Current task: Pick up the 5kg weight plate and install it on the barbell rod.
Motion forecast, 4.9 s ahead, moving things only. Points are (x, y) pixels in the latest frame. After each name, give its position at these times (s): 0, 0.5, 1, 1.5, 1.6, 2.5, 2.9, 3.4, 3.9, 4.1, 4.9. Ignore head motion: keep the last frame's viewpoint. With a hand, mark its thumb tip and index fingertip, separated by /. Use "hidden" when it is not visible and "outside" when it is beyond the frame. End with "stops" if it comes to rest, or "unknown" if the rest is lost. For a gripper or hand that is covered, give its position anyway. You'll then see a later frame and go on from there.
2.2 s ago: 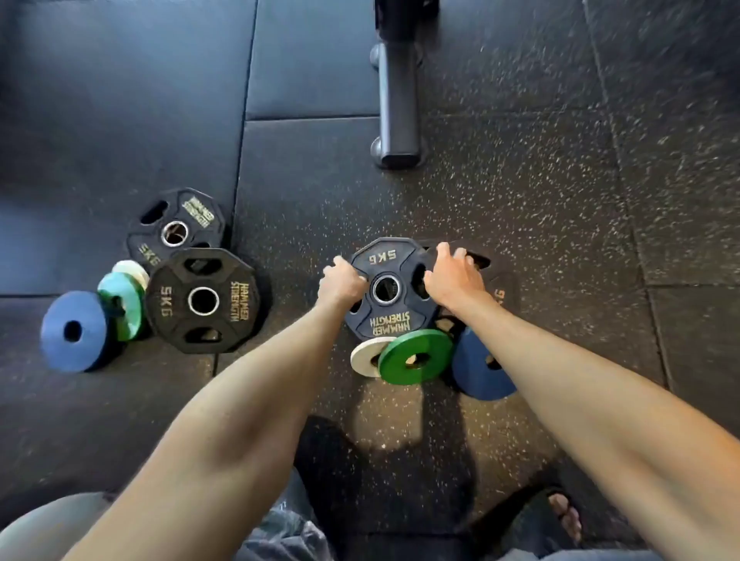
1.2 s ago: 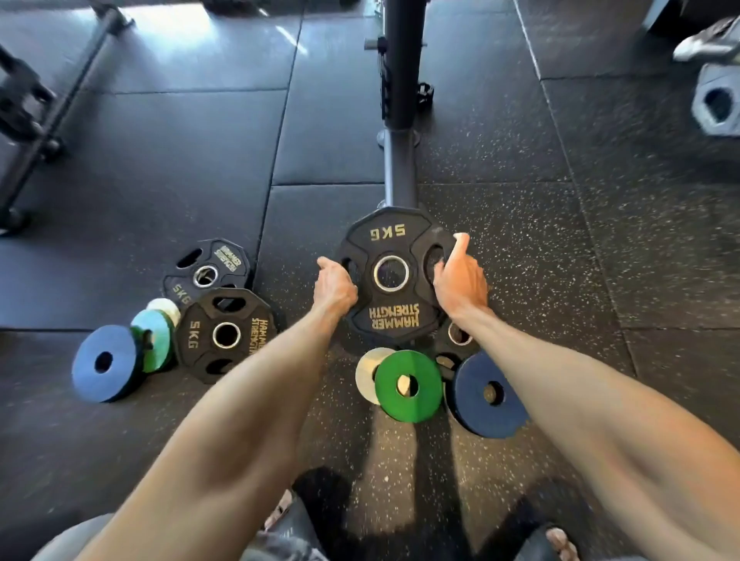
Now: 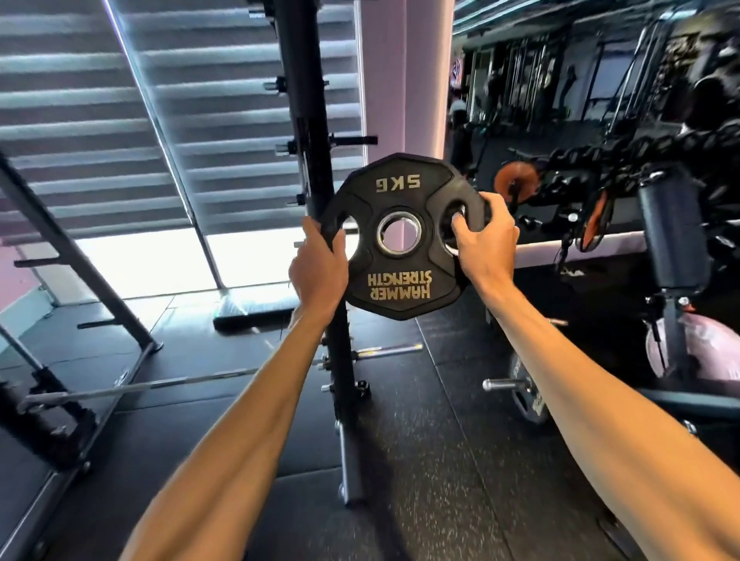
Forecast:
black 5kg weight plate: (399, 234) (443, 143) (429, 122) (414, 121) (409, 120) (383, 136) (375, 143) (373, 145) (358, 145) (347, 146) (337, 147)
left hand: (337, 231)/(319, 231) (401, 133)/(381, 133) (399, 114)/(388, 111) (393, 114)/(384, 113) (389, 113)/(381, 113) (374, 126)/(367, 124) (372, 132)/(366, 129) (371, 135)/(366, 130) (362, 132)/(356, 131) (350, 133)/(344, 130) (345, 124)/(337, 126)
right hand: (458, 213)/(468, 202) (491, 122)/(500, 119) (462, 113)/(468, 112) (436, 112)/(440, 111) (431, 112)/(435, 110) (394, 131)/(394, 130) (383, 138)/(381, 138) (380, 138)/(375, 141) (361, 140)/(358, 144) (351, 140)/(347, 145) (349, 122)/(347, 122)

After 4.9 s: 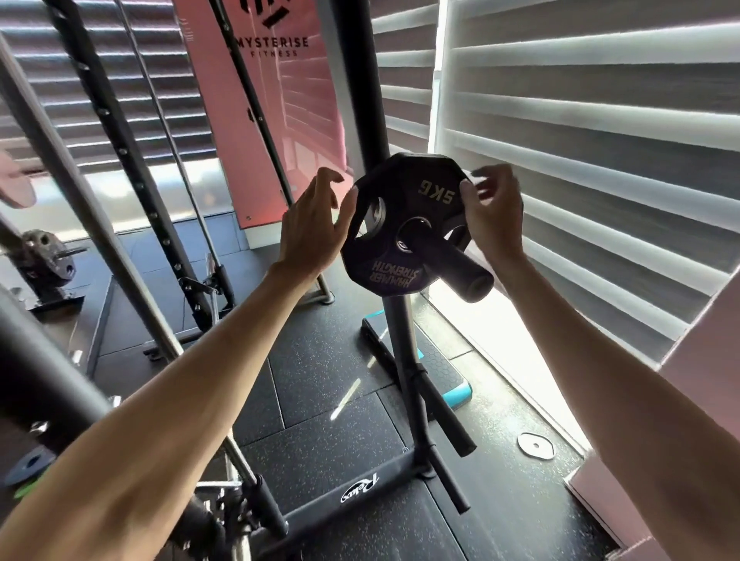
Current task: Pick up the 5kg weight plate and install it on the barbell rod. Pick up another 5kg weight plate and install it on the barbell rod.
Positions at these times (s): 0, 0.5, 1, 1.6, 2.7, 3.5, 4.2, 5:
left hand: (348, 187)/(334, 183) (85, 284)/(93, 300) outside outside outside outside outside outside
right hand: (460, 182)/(469, 178) (141, 272)/(151, 276) outside outside outside outside outside outside

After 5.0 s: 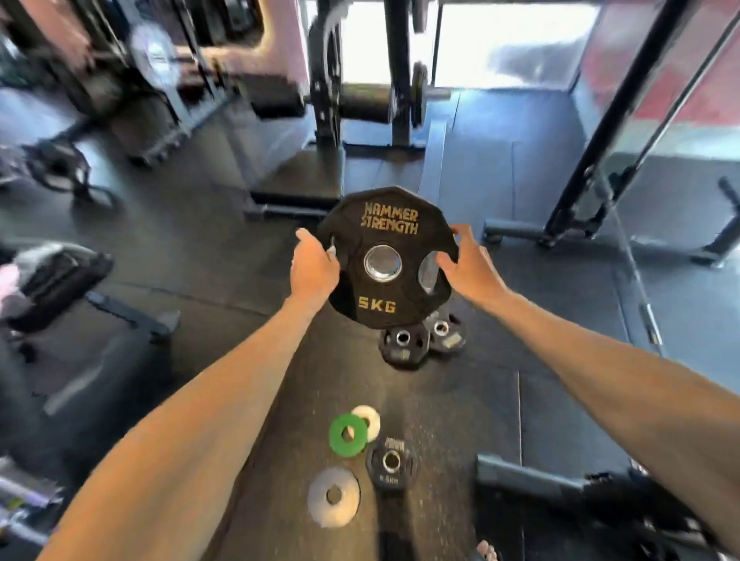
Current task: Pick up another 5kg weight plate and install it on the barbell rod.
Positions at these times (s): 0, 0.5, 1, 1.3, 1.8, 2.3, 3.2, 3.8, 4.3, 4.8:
black 5kg weight plate: (383, 261) outside hidden hidden hidden hidden hidden hidden hidden hidden
left hand: (326, 236)/(306, 230) outside unknown
right hand: (440, 243)/(449, 227) outside unknown

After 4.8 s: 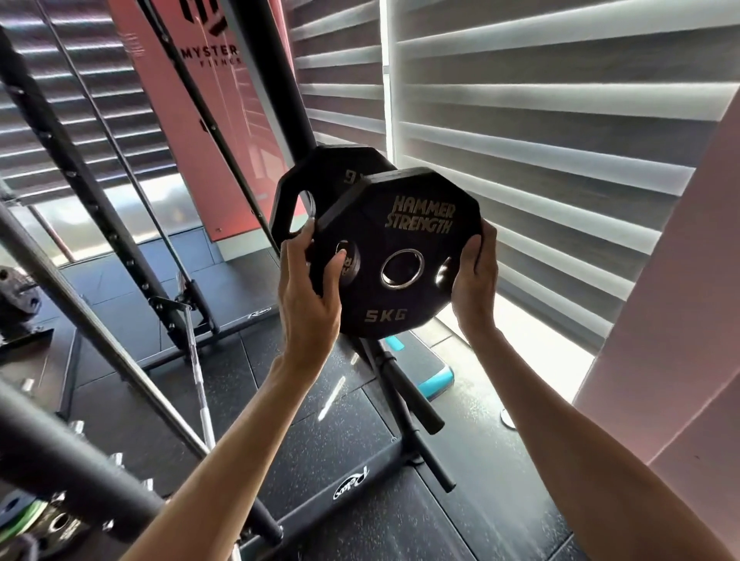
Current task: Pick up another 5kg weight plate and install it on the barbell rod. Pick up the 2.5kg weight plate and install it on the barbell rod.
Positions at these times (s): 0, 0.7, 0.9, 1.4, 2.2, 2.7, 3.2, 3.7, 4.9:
black 5kg weight plate: (399, 261) (367, 234) (361, 229) (351, 228) stops
left hand: (335, 253)/(314, 226) (316, 209)/(303, 192) (314, 202)/(299, 185) (226, 203)/(231, 211) outside outside outside outside outside
right hand: (474, 238)/(467, 223) (426, 219)/(418, 222) (421, 219)/(419, 222) (312, 151)/(314, 148) outside outside outside outside outside

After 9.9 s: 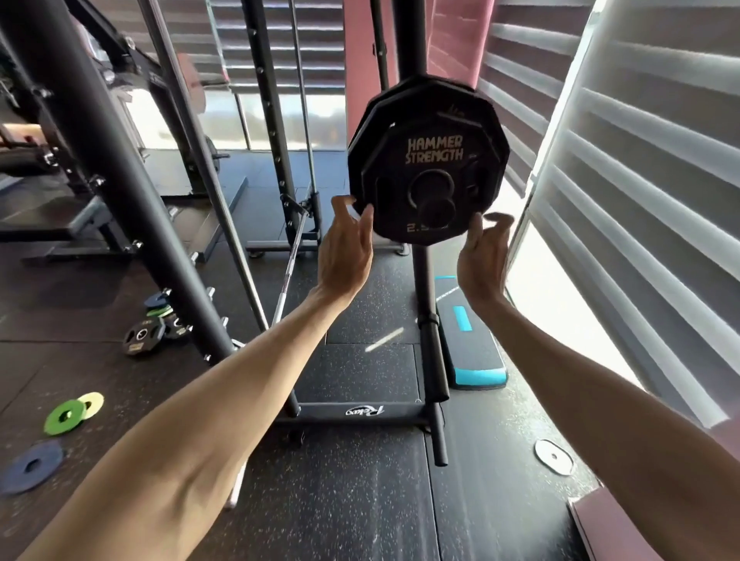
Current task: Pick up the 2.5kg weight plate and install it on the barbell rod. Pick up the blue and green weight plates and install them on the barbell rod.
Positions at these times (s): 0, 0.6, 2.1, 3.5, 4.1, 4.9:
small blue weight plate: (30, 466) (30, 466) (30, 466) (30, 466) (27, 466) outside
small green weight plate: (65, 416) (65, 416) (65, 416) (65, 416) (57, 416) outside
left hand: (366, 210)/(353, 207) (157, 457)/(156, 473) outside (43, 456)/(24, 461) (50, 466)/(33, 465) outside
right hand: (477, 217)/(484, 223) (217, 415)/(223, 424) outside (63, 428)/(59, 414) (63, 431)/(63, 419) outside

